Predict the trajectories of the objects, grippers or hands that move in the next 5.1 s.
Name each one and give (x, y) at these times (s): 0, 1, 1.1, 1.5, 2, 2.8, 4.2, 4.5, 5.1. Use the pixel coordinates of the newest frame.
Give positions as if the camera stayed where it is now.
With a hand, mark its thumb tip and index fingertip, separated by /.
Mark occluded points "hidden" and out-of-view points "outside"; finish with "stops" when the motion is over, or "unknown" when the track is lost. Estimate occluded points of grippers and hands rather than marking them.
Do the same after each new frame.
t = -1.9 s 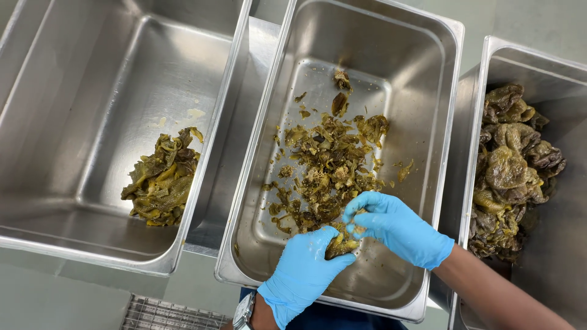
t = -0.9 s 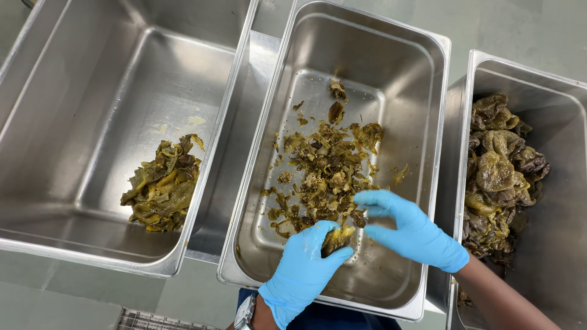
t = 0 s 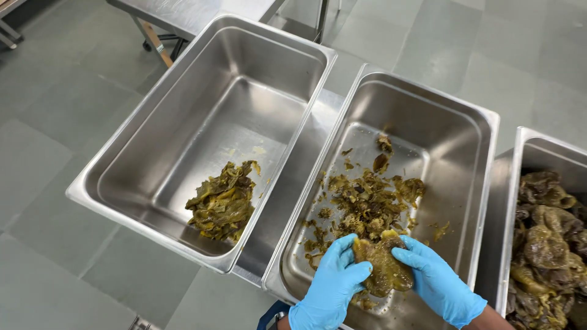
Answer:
roasted green pepper: (382, 264) (393, 272) (394, 272) (391, 280) (393, 284) (383, 268) (393, 278) stops
left hand: (367, 265)/(357, 237) (379, 272)/(393, 249) (387, 285)/(394, 250) (391, 282)/(396, 257) (383, 269)/(394, 256) (372, 257)/(385, 241) (384, 273)/(388, 247) (379, 268)/(384, 242) (395, 299)/(387, 243)
right hand: (397, 249)/(383, 238) (432, 264)/(429, 244) (419, 268)/(421, 242) (404, 285)/(396, 262) (408, 295)/(404, 285) (410, 293)/(405, 280) (418, 313)/(415, 297) (432, 309)/(417, 299) (419, 314)/(410, 304)

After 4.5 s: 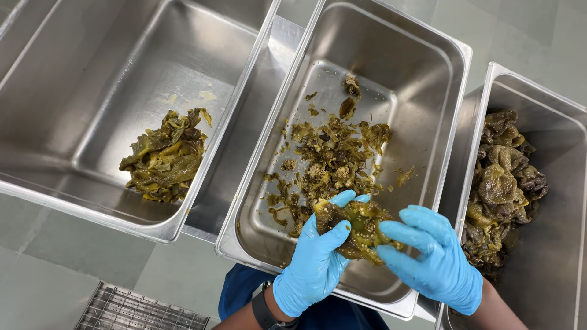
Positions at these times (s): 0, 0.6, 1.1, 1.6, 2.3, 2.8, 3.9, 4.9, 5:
roasted green pepper: (358, 229) (358, 226) (356, 225) (359, 228) (376, 233) (366, 228) stops
left hand: (345, 222)/(351, 195) (359, 251)/(353, 195) (355, 247)/(346, 191) (360, 250)/(352, 192) (356, 222)/(365, 209) (354, 220)/(362, 210) (357, 216)/(359, 208) (353, 222)/(355, 213) (357, 222)/(361, 213)
right hand: (393, 257)/(381, 249) (380, 261)/(373, 254) (389, 272)/(386, 266) (378, 232)/(370, 213) (401, 218)/(379, 216) (385, 220)/(370, 220) (370, 209)/(364, 211) (372, 221)/(365, 212) (371, 222)/(364, 212)

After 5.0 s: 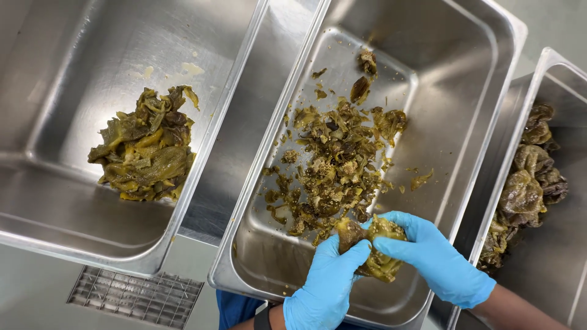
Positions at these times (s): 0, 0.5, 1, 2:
roasted green pepper: (372, 246) (381, 253) (387, 243) (378, 247)
left hand: (363, 243)/(367, 229) (368, 239)/(375, 230) (374, 250)/(375, 227) (368, 246)/(366, 218)
right hand: (379, 243)/(370, 226) (400, 247)/(392, 237) (404, 253)/(398, 226) (394, 267)/(387, 235)

